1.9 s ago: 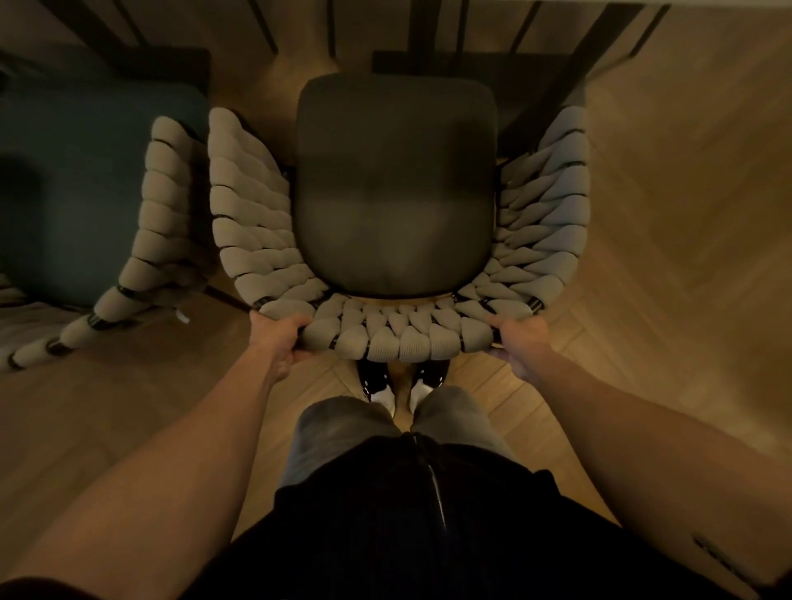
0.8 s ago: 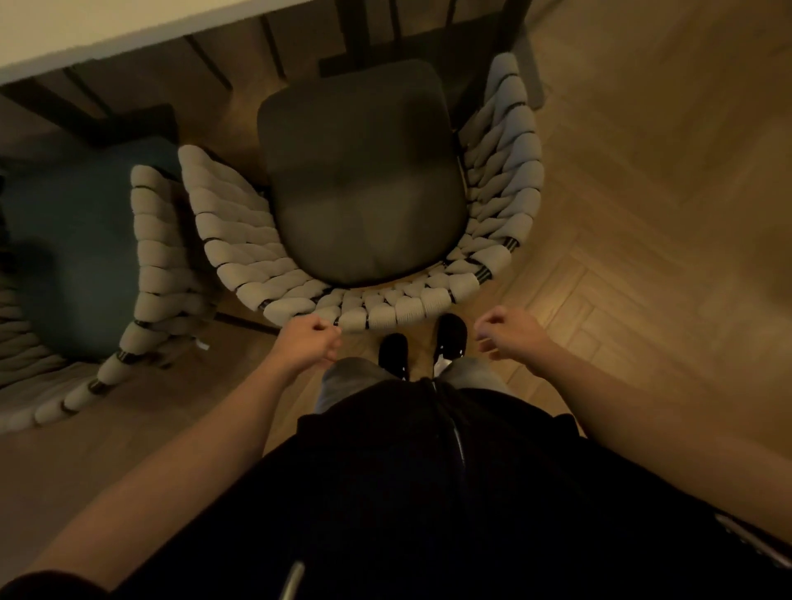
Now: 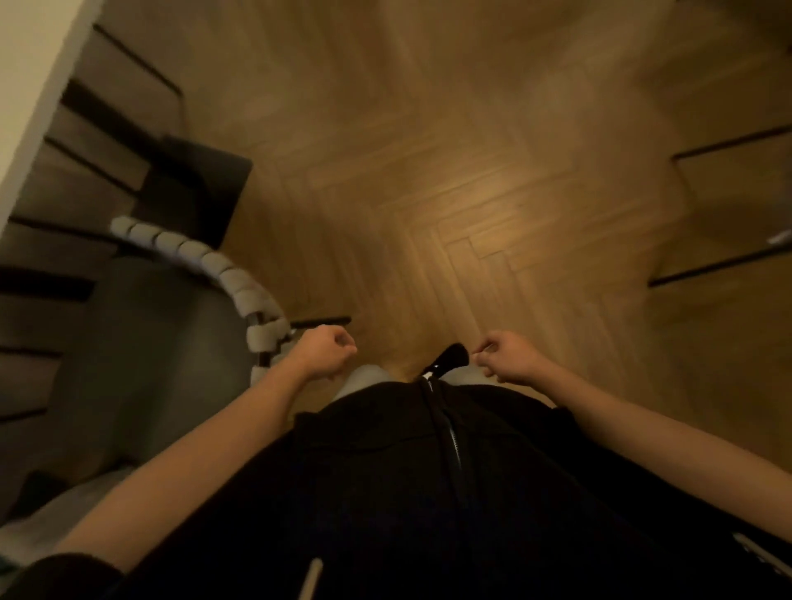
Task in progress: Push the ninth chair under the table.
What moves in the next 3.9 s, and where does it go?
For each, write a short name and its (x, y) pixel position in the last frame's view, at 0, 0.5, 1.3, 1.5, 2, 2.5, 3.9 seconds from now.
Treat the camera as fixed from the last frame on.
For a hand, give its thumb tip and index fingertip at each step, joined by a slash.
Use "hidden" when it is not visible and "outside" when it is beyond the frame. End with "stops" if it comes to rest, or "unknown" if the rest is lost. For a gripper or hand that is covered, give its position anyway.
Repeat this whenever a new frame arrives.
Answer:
left hand: (351, 346)/(355, 349) (483, 248)/(481, 251) (704, 131)/(699, 137) (756, 118)/(748, 123) outside outside outside
right hand: (474, 357)/(475, 357) (599, 328)/(600, 332) (777, 223)/(769, 230) outside outside outside outside

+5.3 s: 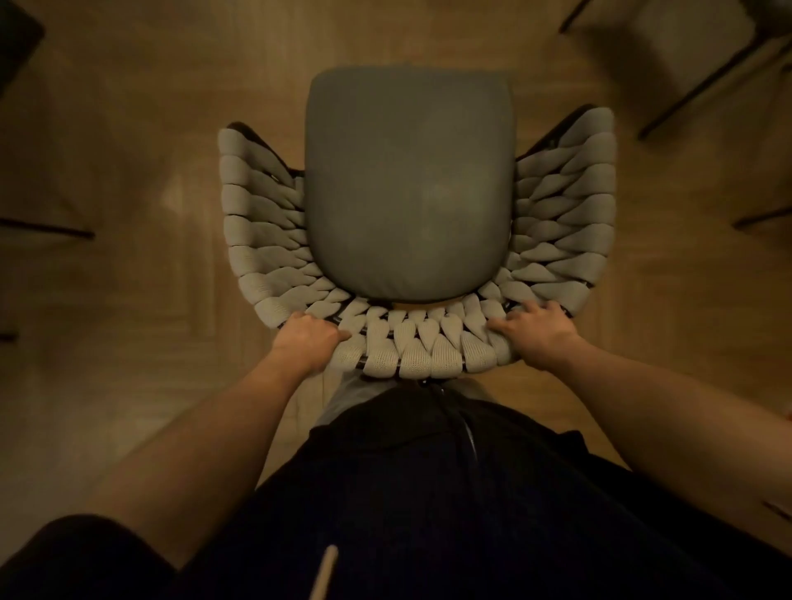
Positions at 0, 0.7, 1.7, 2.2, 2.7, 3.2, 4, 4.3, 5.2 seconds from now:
woven-back chair with gray seat: (412, 204) (332, 225) (307, 216) (202, 179) (123, 120) (27, 47) outside stops
left hand: (323, 338)/(353, 326) (338, 391)/(354, 358) (326, 366)/(297, 373) (203, 310)/(181, 321) (101, 233)/(82, 247) outside outside outside outside
right hand: (517, 337)/(492, 319) (485, 267)/(453, 263) (451, 239)/(470, 222) (314, 166)/(318, 155) (200, 84)/(217, 81) outside outside outside outside

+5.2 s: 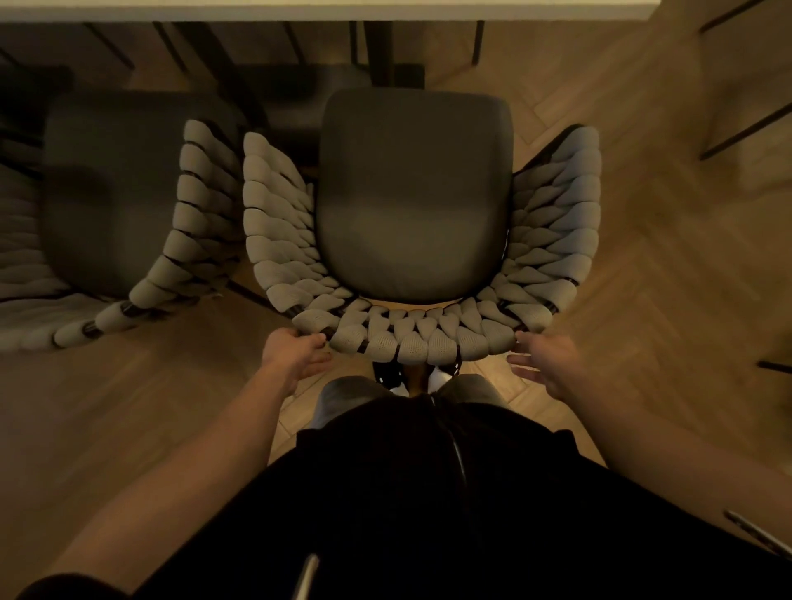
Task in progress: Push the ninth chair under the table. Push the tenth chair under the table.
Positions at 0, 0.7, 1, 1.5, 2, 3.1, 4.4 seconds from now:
woven-back chair with gray seat: (415, 213) (398, 194) stops
left hand: (324, 341)/(306, 335) (397, 329)/(397, 333) (481, 320)/(482, 326) (631, 304)/(622, 309) (679, 213)/(675, 218) outside outside
right hand: (516, 336)/(517, 340) (531, 379)/(530, 379) (596, 410)/(593, 410) (721, 415)/(713, 414) outside/(791, 303) outside outside

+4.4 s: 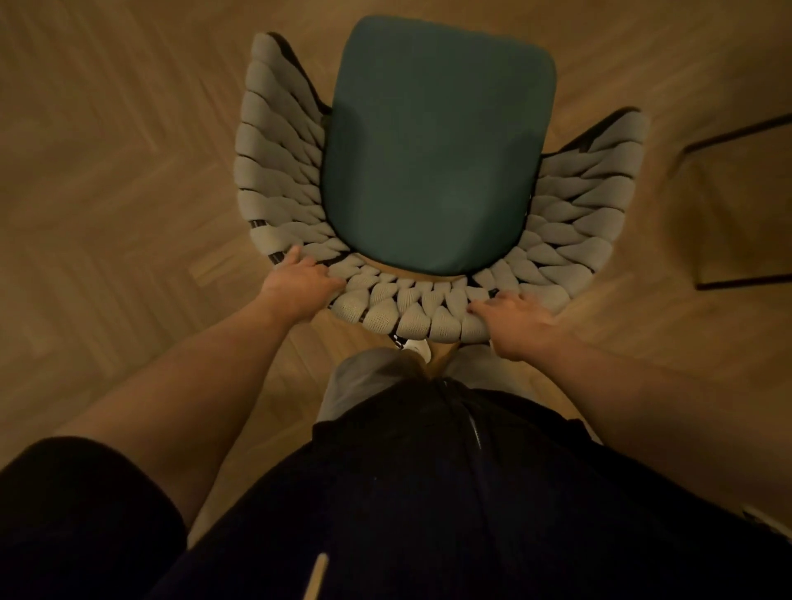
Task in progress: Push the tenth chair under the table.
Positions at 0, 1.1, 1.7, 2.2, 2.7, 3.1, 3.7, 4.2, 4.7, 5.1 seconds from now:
woven-back chair with teal seat: (436, 171) (378, 191) (320, 238) (334, 309) (382, 389) (423, 418) (440, 426) (434, 434) (414, 501) (411, 520)
left hand: (310, 301)/(341, 278) (378, 363)/(391, 336) (420, 375)/(414, 349) (508, 358)/(476, 337) (557, 363)/(528, 359) (579, 332)/(542, 339) (607, 355)/(619, 390) (595, 378)/(603, 389) (554, 475)/(573, 481) (551, 505)/(570, 509)
right hand: (494, 331)/(472, 308) (537, 273)/(499, 270) (491, 204)/(458, 227) (456, 183)/(443, 214) (425, 242)/(427, 269) (405, 277)/(414, 298) (397, 308)/(344, 330) (379, 326)/(356, 324) (347, 417)/(327, 417) (348, 443)/(327, 439)

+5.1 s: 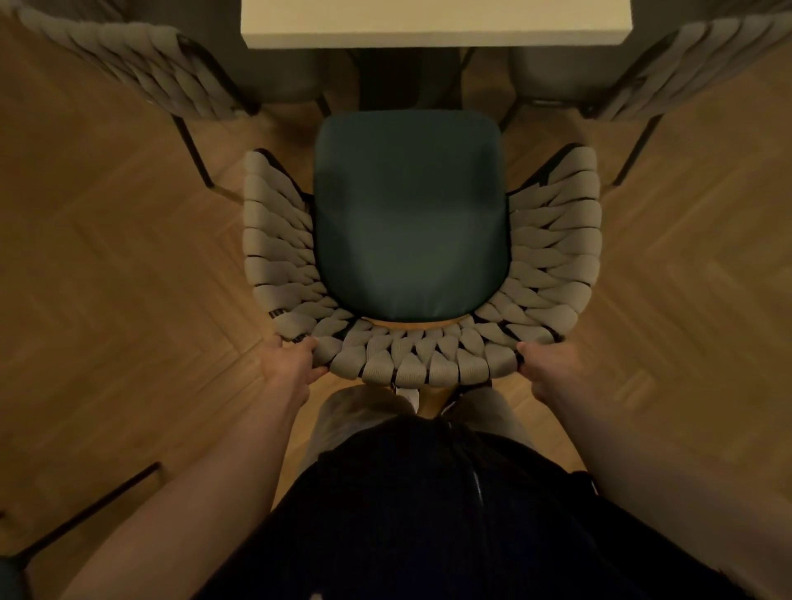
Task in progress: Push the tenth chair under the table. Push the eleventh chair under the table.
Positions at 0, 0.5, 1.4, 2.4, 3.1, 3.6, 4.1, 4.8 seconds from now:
woven-back chair with teal seat: (413, 233) (420, 234) (676, 9) stops
left hand: (315, 341)/(291, 331) (324, 341)/(302, 328) (449, 345)/(451, 345) (697, 267)/(698, 270) outside outside outside outside
right hand: (514, 346)/(532, 337) (525, 345)/(546, 338) (600, 393)/(599, 392) outside outside outside outside outside

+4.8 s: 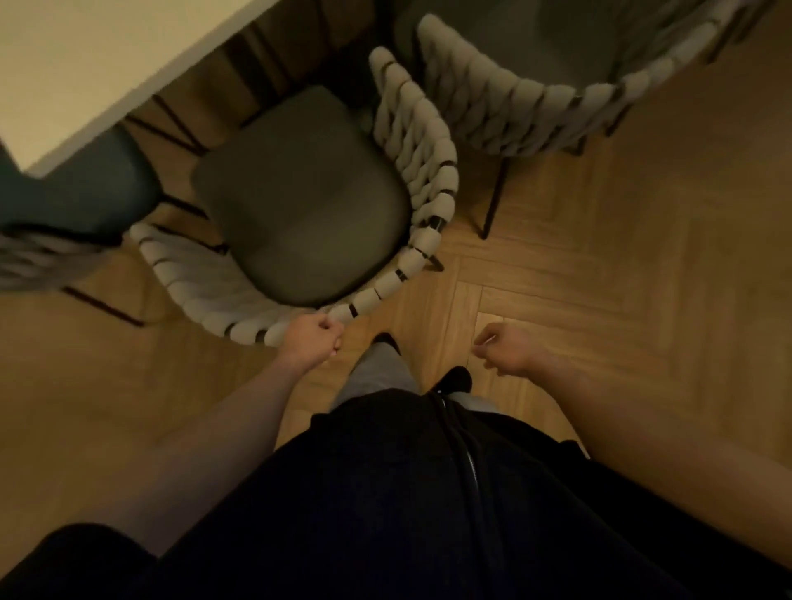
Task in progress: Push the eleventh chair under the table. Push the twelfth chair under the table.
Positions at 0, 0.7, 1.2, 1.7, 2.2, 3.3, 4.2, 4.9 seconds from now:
woven-back chair with olive-gray seat: (309, 208) (315, 213) (316, 213) (310, 189) (292, 160) (273, 142) (266, 136) (266, 136)
left hand: (339, 324)/(341, 338) (274, 314)/(281, 325) (287, 320)/(281, 326) (280, 290)/(272, 293) (259, 247)/(252, 258) (241, 235)/(234, 243) (323, 248)/(325, 249) (494, 191)/(498, 195)
right hand: (473, 345)/(475, 346) (418, 228)/(427, 235) (418, 236)/(423, 234) (418, 192)/(421, 180) (386, 156)/(401, 150) (368, 147)/(370, 150) (434, 198)/(430, 202) (619, 202)/(617, 210)

